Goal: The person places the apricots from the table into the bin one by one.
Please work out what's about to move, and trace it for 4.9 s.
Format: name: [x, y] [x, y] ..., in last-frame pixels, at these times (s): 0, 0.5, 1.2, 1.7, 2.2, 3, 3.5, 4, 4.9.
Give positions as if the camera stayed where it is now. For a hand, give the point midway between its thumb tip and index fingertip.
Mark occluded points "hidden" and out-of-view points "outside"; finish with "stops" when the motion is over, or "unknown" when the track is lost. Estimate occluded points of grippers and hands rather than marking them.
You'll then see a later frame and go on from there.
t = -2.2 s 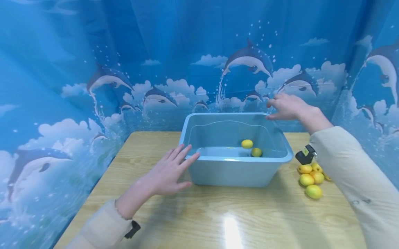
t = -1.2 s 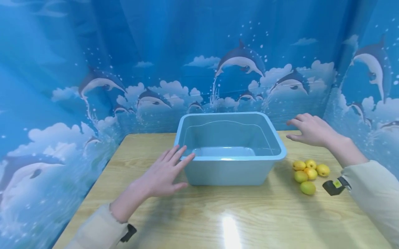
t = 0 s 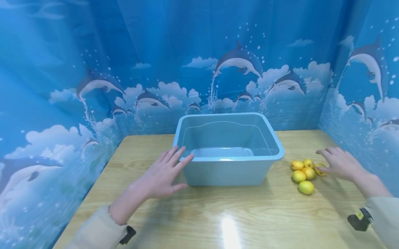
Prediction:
yellow apricot: [320, 170] [320, 170] [321, 168] [320, 170] [324, 169] [323, 156] [317, 143] [309, 133] [292, 118]
right hand: [316, 161] [320, 168] [320, 170] [319, 170] [323, 169] [322, 157] [315, 144] [307, 135] [290, 119]

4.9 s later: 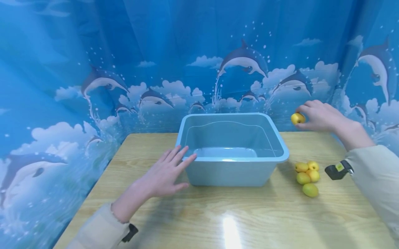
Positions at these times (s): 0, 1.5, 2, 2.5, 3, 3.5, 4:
yellow apricot: [298, 119] [265, 108] [258, 149] hidden hidden hidden hidden
right hand: [296, 120] [264, 110] [266, 112] [288, 124] [307, 140] [317, 152] [316, 159]

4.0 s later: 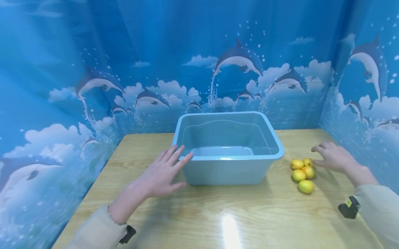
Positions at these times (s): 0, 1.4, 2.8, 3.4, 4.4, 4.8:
yellow apricot: [308, 163] [310, 162] [301, 147] [296, 135] [280, 112] [267, 109]
right hand: [312, 157] [309, 163] [300, 149] [295, 137] [279, 114] [266, 110]

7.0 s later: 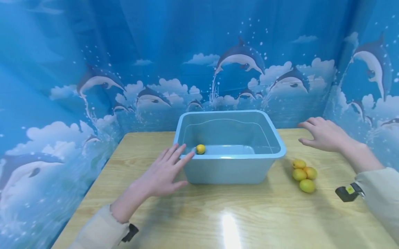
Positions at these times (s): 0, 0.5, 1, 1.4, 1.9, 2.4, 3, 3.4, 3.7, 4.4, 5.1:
yellow-orange apricot: [310, 173] [310, 173] [310, 173] [310, 173] [311, 173] [314, 172] [317, 161] [312, 153] [307, 146] [301, 132] [287, 119]
right hand: [299, 134] [310, 155] [310, 169] [309, 173] [308, 174] [310, 173] [314, 164] [310, 155] [305, 148] [299, 135] [287, 122]

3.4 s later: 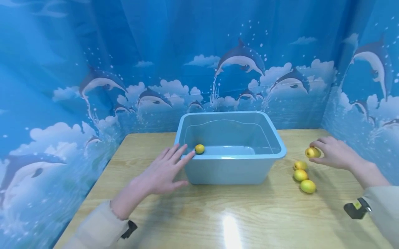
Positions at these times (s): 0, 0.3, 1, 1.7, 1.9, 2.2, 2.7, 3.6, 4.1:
yellow-orange apricot: [312, 153] [307, 146] [301, 133] [287, 119] [282, 113] [274, 108] [263, 104] [235, 147] hidden
right hand: [310, 155] [306, 148] [299, 135] [287, 123] [282, 116] [275, 111] [262, 108] [260, 111] [282, 123]

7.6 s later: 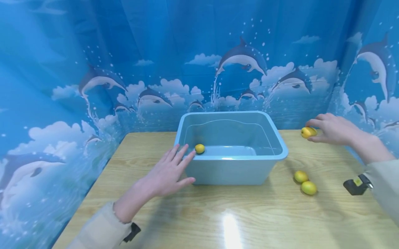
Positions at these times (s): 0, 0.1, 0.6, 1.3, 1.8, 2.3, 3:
yellow-orange apricot: [309, 132] [306, 129] [287, 114] [265, 108] [259, 107] [242, 143] [242, 143]
right hand: [307, 135] [304, 132] [287, 116] [266, 110] [260, 110] [261, 112] [285, 128]

